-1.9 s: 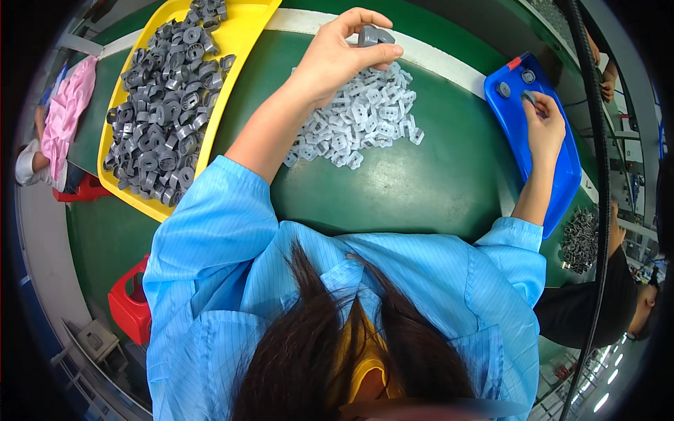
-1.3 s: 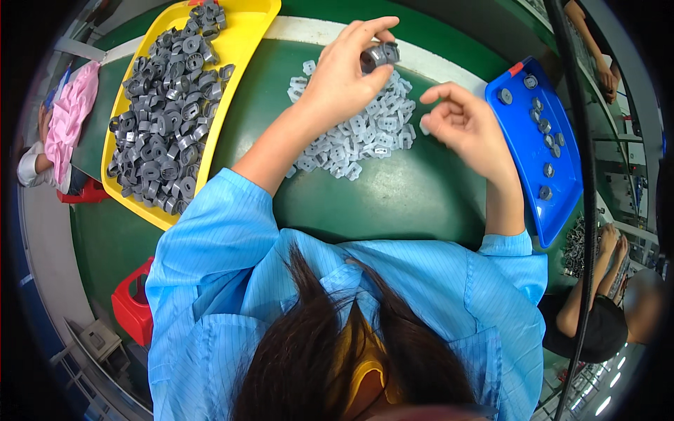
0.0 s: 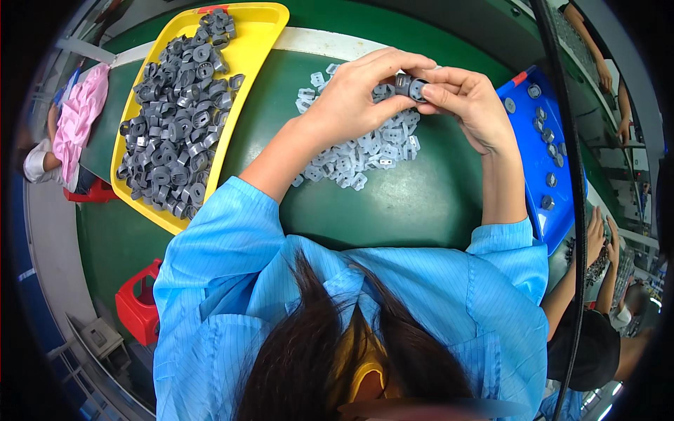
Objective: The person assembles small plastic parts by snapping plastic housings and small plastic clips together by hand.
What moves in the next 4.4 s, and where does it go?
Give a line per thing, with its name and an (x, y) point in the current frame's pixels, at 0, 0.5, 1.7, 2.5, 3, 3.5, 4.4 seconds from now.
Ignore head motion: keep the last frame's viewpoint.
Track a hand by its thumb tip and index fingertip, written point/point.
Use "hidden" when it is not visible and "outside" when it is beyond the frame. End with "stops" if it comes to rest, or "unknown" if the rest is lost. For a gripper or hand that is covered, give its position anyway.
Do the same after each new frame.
dark gray round plastic housing: (418, 89) (409, 79) (415, 78) (424, 100) (427, 98) (515, 98) (531, 126)
dark gray round plastic housing: (403, 84) (393, 81) (402, 80) (409, 95) (414, 95) (353, 40) (383, 75)
small pale gray plastic clip: (419, 91) (412, 76) (417, 77) (425, 100) (427, 94) hidden hidden
left hand: (410, 103)/(428, 67) (407, 91)/(422, 58) (406, 92)/(424, 61) (410, 108)/(443, 79) (416, 106)/(439, 63) (362, 44)/(355, 28) (397, 96)/(396, 63)
right hand: (423, 88)/(413, 76) (418, 87)/(425, 79) (421, 86)/(426, 77) (428, 96)/(424, 88) (423, 96)/(424, 85) (513, 95)/(516, 91) (421, 78)/(419, 78)

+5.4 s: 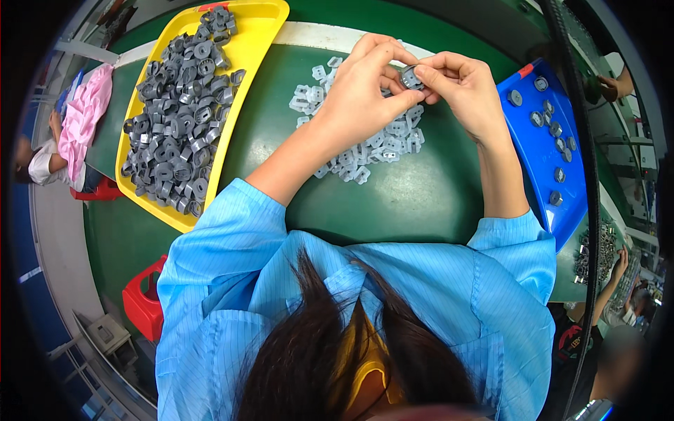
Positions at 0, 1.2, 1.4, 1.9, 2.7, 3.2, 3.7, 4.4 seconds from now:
dark gray round plastic housing: (412, 78) (441, 133) (453, 147) (513, 93) (527, 116) (527, 116) (527, 116) hidden
dark gray round plastic housing: (375, 68) (375, 68) (375, 68) (375, 71) (385, 58) (386, 64) (413, 81) (514, 94)
small pale gray plastic clip: hidden hidden hidden hidden (395, 56) (390, 64) (415, 81) hidden
left hand: (415, 93)/(412, 64) (437, 141)/(452, 116) (441, 151)/(460, 129) (390, 76)/(371, 65) (388, 73)/(389, 22) (391, 74)/(407, 31) (401, 91)/(432, 40) (417, 89)/(427, 56)
right hand: (417, 72)/(414, 71) (443, 131)/(430, 106) (461, 151)/(448, 121) (509, 83)/(512, 77) (407, 58)/(408, 57) (396, 65)/(401, 63) (417, 82)/(412, 73) (512, 94)/(514, 83)

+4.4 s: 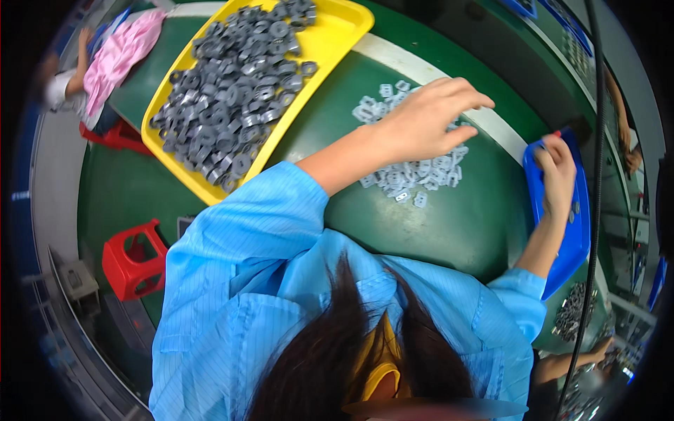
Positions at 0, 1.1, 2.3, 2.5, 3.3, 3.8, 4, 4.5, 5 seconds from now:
dark gray round plastic housing: hidden hidden (424, 63) (432, 71) (433, 67) (445, 81) (443, 81) (440, 65) (449, 88)
dark gray round plastic housing: hidden hidden (407, 71) (412, 78) (413, 76) (422, 70) (422, 72) (419, 74) (425, 81)
small pale gray plastic clip: hidden (449, 83) (436, 64) (436, 73) (434, 67) (446, 81) (444, 82) (440, 65) (449, 88)
left hand: (471, 131)/(488, 107) (323, 27)/(319, 9) (422, 77)/(420, 68) (425, 83)/(423, 66) (430, 78)/(430, 72) (437, 78)/(434, 69) (439, 81)/(436, 72) (437, 79)/(430, 66) (440, 91)/(438, 81)
right hand: (539, 152)/(543, 143) (455, 90)/(453, 80) (447, 71)/(449, 70) (443, 75)/(442, 74) (441, 75)/(444, 66) (448, 78)/(442, 74) (447, 79)/(441, 74) (449, 72)/(453, 69) (452, 84)/(446, 79)

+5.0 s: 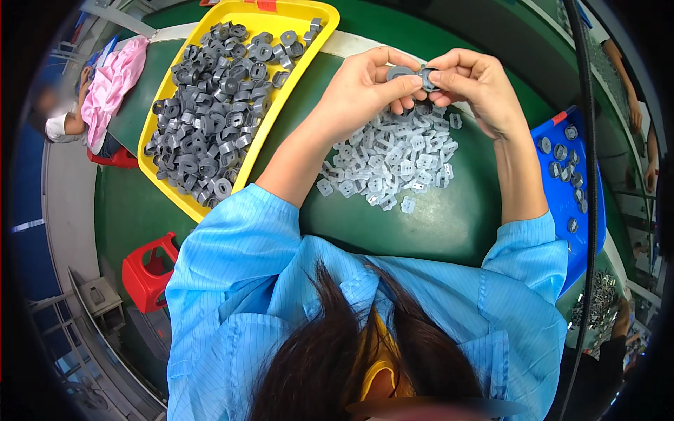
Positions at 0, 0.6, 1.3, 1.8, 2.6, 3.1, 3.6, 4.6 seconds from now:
dark gray round plastic housing: (430, 79) (433, 63) hidden hidden hidden hidden hidden hidden
dark gray round plastic housing: (400, 75) (405, 52) (404, 61) (416, 72) (430, 72) (431, 80) hidden hidden
dark gray round plastic housing: (403, 107) (403, 107) (403, 107) (403, 107) hidden hidden (410, 108) (428, 78)
dark gray round plastic housing: (424, 107) (424, 107) (424, 107) (424, 107) (424, 107) (424, 107) (424, 107) (407, 82)
small pale gray plastic clip: hidden hidden hidden (423, 66) (431, 71) (432, 79) hidden hidden
left hand: (418, 84)/(417, 72) (410, 54)/(412, 53) (398, 56)/(405, 44) (401, 59)/(419, 61) (434, 91)/(429, 58) (431, 96)/(436, 69) (426, 114)/(425, 88) (423, 89)/(425, 65)
right hand: (431, 74)/(426, 69) (436, 72)/(440, 55) (489, 134)/(492, 117) (433, 70)/(432, 65) (435, 69)/(428, 65) (432, 84)/(430, 72) (537, 118)/(541, 112) (439, 76)/(440, 78)

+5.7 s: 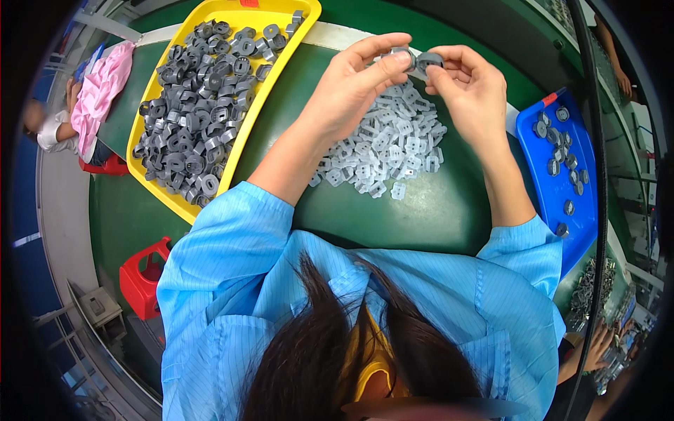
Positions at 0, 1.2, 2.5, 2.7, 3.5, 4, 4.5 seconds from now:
dark gray round plastic housing: (401, 58) (383, 55) (403, 75) (411, 79) (562, 141) hidden hidden
dark gray round plastic housing: hidden (369, 60) (386, 79) (389, 82) (382, 55) (394, 69) (400, 74)
small pale gray plastic clip: hidden hidden hidden hidden hidden (411, 96) (404, 68)
left hand: (406, 57)/(408, 43) (390, 70)/(385, 41) (413, 81)/(412, 58) (420, 96)/(425, 68) (400, 68)/(393, 46) (401, 84)/(396, 60) (409, 92)/(401, 52)
right hand: (431, 68)/(430, 54) (419, 92)/(409, 78) (413, 71)/(412, 61) (422, 77)/(418, 72) (563, 132)/(565, 122) (413, 97)/(435, 95) (417, 71)/(414, 64)

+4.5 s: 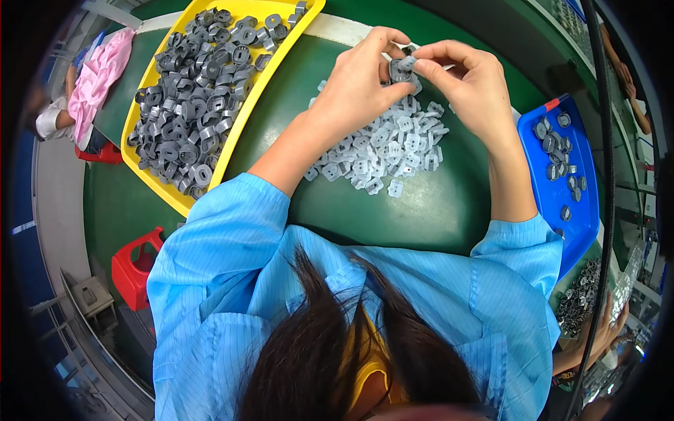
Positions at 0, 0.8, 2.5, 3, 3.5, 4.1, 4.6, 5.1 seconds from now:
dark gray round plastic housing: hidden hidden (403, 31) (399, 61) (413, 76) (428, 75) (447, 99) (585, 158)
small pale gray plastic clip: hidden (453, 107) (456, 104) (401, 62) (412, 67) (426, 73) hidden hidden
left hand: (410, 89)/(404, 48) (410, 84)/(433, 42) (400, 37)/(405, 30) (411, 75)/(399, 49) (413, 85)/(422, 65) (426, 91)/(438, 68) (444, 115)/(460, 86) (314, 5)/(295, 7)
right hand: (420, 68)/(417, 61) (418, 64)/(411, 58) (461, 108)/(470, 102) (407, 63)/(414, 61) (417, 73)/(413, 70) (433, 77)/(426, 61) (454, 100)/(429, 74) (576, 152)/(583, 142)

